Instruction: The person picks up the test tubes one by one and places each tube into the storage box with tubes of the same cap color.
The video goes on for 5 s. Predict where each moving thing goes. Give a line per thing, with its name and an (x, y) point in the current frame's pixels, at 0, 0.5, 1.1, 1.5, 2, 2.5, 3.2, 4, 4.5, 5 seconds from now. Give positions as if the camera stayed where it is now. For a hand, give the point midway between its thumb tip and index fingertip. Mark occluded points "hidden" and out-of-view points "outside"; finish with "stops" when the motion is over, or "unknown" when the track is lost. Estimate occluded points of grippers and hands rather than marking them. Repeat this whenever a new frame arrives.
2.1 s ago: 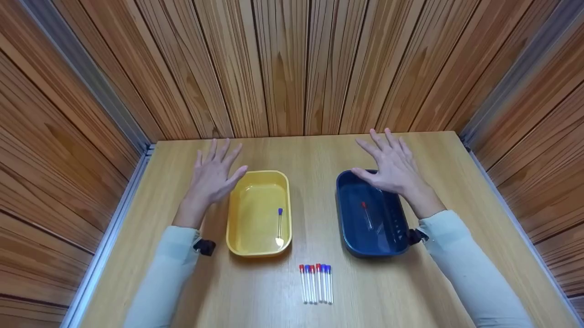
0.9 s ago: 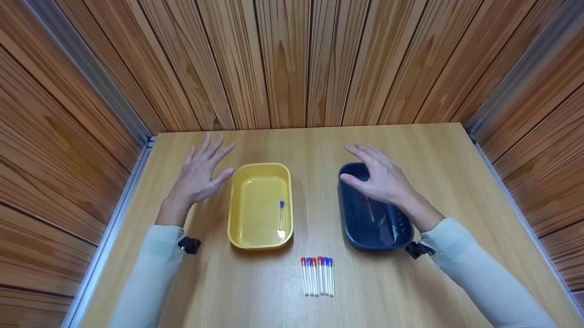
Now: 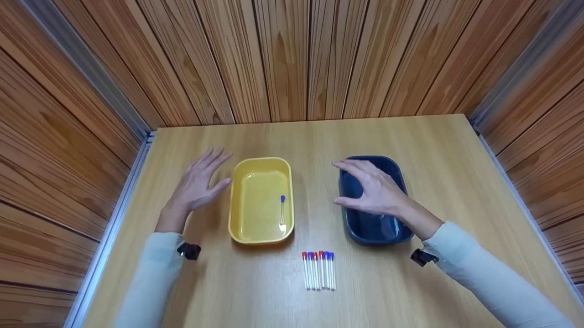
left hand: (236, 167) (238, 182) (238, 191) stops
right hand: (339, 183) (336, 202) (331, 218) (330, 226) (330, 234) (330, 245) (331, 271) (334, 274) stops

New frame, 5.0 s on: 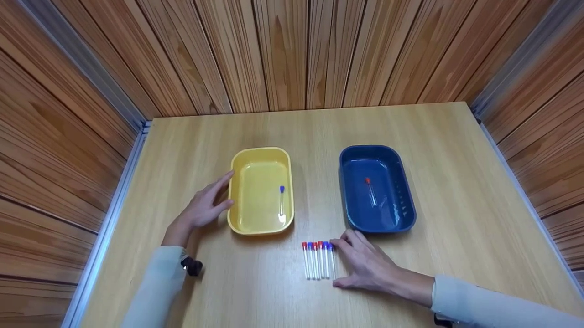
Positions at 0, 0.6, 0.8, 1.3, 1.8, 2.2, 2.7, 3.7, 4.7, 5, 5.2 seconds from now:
blue-capped test tube: (332, 260) (333, 260) (333, 258) (334, 249) (332, 239) (333, 225) (326, 215) (300, 201) (279, 189) (277, 183) (273, 180)
right hand: (335, 263) (336, 262) (336, 259) (336, 249) (336, 238) (336, 225) (328, 215) (303, 202) (283, 188) (280, 183) (277, 179)

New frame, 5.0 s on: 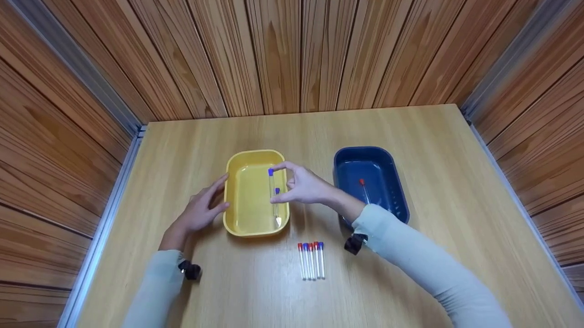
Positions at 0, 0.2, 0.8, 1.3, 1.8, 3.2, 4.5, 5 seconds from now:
blue-capped test tube: (272, 184) (269, 181) (256, 179) (251, 176) (246, 175) (245, 186) (248, 193) (249, 195)
right hand: (275, 185) (273, 181) (261, 180) (256, 178) (250, 177) (249, 188) (250, 196) (252, 198)

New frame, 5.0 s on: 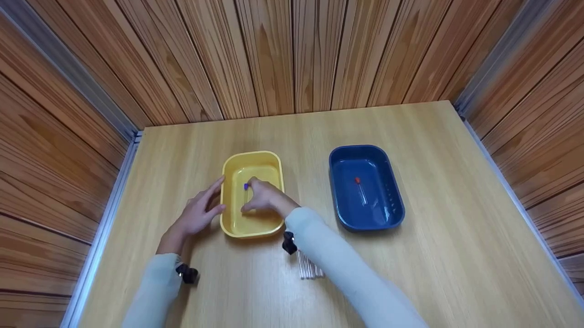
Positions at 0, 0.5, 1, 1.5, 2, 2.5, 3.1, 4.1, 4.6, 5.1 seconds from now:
right hand: (249, 199) (249, 198) (248, 195) (247, 194) (253, 190) (267, 189) (288, 197) (307, 238) (316, 255) (323, 259)

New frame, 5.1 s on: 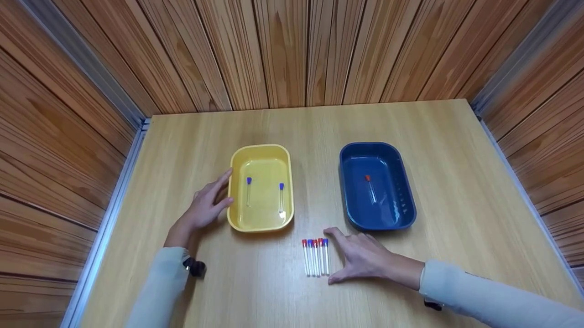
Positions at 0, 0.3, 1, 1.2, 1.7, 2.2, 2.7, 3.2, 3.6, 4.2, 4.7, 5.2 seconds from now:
blue-capped test tube: (327, 257) (327, 257) (327, 256) (327, 256) (327, 253) (330, 249) (329, 245) (330, 230) (327, 220) (323, 207) (314, 202) (302, 193)
right hand: (330, 257) (331, 259) (330, 259) (330, 259) (330, 256) (332, 252) (331, 247) (332, 231) (328, 221) (326, 209) (317, 202) (304, 194)

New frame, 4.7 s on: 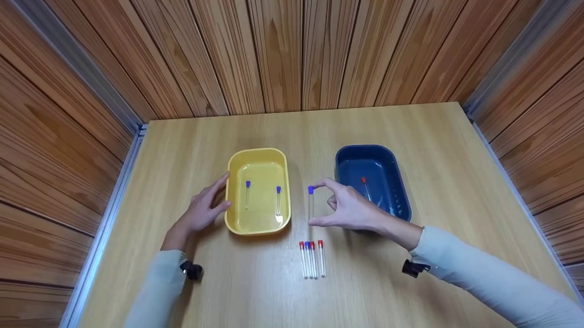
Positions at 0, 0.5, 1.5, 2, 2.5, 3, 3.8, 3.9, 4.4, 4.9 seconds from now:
blue-capped test tube: (310, 204) (298, 195) (273, 178) (257, 179) (251, 176) (246, 173) (246, 179) (246, 180) (242, 186) (241, 189)
right hand: (313, 205) (301, 196) (277, 179) (262, 181) (256, 178) (251, 174) (250, 181) (250, 182) (246, 188) (245, 189)

